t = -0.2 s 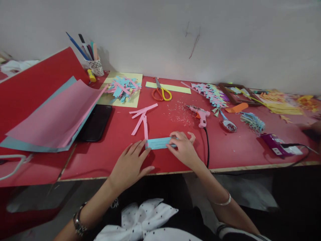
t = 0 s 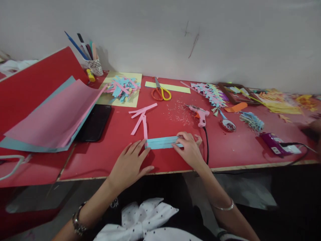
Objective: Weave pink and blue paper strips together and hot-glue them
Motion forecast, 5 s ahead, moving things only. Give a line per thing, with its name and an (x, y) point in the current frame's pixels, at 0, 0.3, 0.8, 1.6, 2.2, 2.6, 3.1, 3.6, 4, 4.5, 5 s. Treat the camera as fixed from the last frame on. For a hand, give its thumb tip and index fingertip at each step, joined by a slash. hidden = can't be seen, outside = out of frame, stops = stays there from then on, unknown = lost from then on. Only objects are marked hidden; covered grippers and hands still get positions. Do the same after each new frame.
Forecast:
bunch of light blue paper strips: (164, 143) (164, 142) (158, 143) (156, 143) (156, 142) (156, 141) (155, 141) (173, 140) (173, 139) (157, 144) (162, 141)
right hand: (173, 142)/(175, 147) (175, 141)/(175, 143) (160, 141)/(156, 138) (156, 139)/(154, 139) (156, 141)/(153, 139) (152, 141)/(152, 140) (151, 141)/(149, 138) (151, 139)/(148, 139) (150, 139)/(148, 139) (158, 136)/(154, 138) (164, 129)/(159, 130)

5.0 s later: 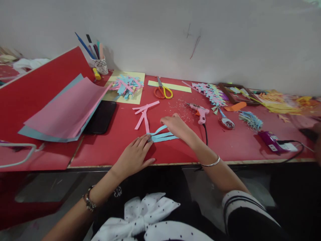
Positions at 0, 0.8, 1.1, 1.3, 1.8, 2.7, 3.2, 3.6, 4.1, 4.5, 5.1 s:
bunch of light blue paper strips: (164, 136) (161, 139) (158, 138) (158, 138) (158, 137) (162, 137) (170, 134) (171, 135) (162, 136) stops
left hand: (154, 158)/(151, 142) (155, 158)/(152, 141) (154, 158)/(152, 142) (154, 158)/(152, 142) (154, 158)/(151, 142) (154, 158)/(151, 142) (153, 157)/(151, 141) (152, 164)/(151, 140) (150, 163)/(151, 142) (150, 154)/(151, 142) (154, 142)/(149, 141)
right hand: (166, 124)/(161, 126) (153, 135)/(152, 131) (153, 133)/(150, 132) (152, 134)/(148, 133) (154, 133)/(151, 134) (165, 131)/(163, 132) (151, 149)/(150, 133) (146, 154)/(150, 136) (157, 149)/(160, 133) (167, 141)/(167, 138) (153, 135)/(154, 137)

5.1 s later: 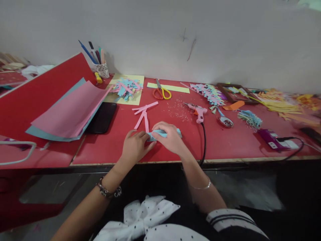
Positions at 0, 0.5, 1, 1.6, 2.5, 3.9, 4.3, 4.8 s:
bunch of light blue paper strips: (161, 135) (164, 135) (163, 135) (161, 134) (163, 133) (157, 128) (155, 129) (153, 136)
right hand: (151, 132)/(152, 135) (172, 133)/(180, 126) (173, 134)/(173, 126) (164, 133)/(162, 131) (162, 140)/(159, 132) (152, 137)/(152, 135) (158, 137)/(150, 136) (157, 134)/(147, 134)

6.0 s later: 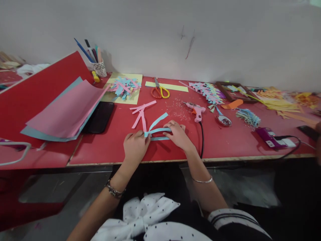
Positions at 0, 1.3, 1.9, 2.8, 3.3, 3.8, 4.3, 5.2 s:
bunch of light blue paper strips: (158, 131) (150, 133) (154, 132) (154, 132) (155, 132) (158, 132) (162, 133) (161, 133)
long pink paper strip: (144, 106) (144, 106) (144, 106) (168, 94) (159, 127) (153, 140) (155, 145) (153, 146)
left hand: (149, 134)/(145, 139) (150, 134)/(146, 138) (148, 132)/(145, 139) (148, 132)/(145, 138) (147, 131)/(144, 136) (152, 141)/(150, 136) (142, 142)/(146, 137) (141, 146)/(147, 138)
right hand: (163, 131)/(162, 131) (155, 122)/(147, 123) (152, 114)/(144, 115) (163, 98)/(166, 100) (160, 141)/(158, 143) (157, 143)/(153, 147) (156, 145)/(152, 147) (153, 144)/(148, 146)

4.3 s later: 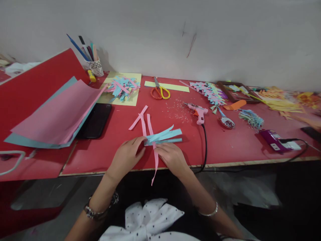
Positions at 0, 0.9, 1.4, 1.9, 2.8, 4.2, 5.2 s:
bunch of light blue paper strips: (162, 137) (162, 137) (162, 137) (163, 138) (161, 139) (159, 138) (155, 138)
left hand: (142, 147)/(146, 141) (140, 152)/(147, 142) (141, 153)/(148, 144) (142, 152)/(149, 145) (142, 152)/(151, 147) (140, 152)/(150, 147) (148, 138)/(144, 137)
right hand: (157, 150)/(152, 152) (154, 149)/(148, 151) (154, 151)/(150, 154) (170, 148)/(159, 149) (168, 144)/(168, 146) (166, 136)/(164, 137) (151, 135)/(145, 135)

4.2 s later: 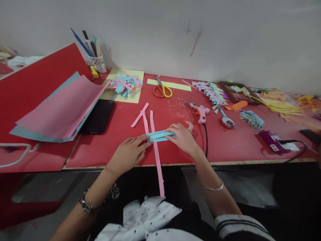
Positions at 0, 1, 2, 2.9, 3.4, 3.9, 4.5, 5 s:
left hand: (142, 148)/(151, 144) (150, 136)/(146, 134) (144, 134)/(142, 133) (143, 134)/(142, 131) (144, 134)/(143, 131) (144, 135)/(144, 133) (145, 138)/(148, 137) (147, 138)/(147, 139)
right hand: (167, 134)/(166, 135) (153, 132)/(148, 132) (166, 144)/(162, 136) (169, 131)/(163, 133) (164, 128)/(157, 131) (171, 129)/(169, 136) (157, 130)/(153, 133) (154, 132)/(151, 131)

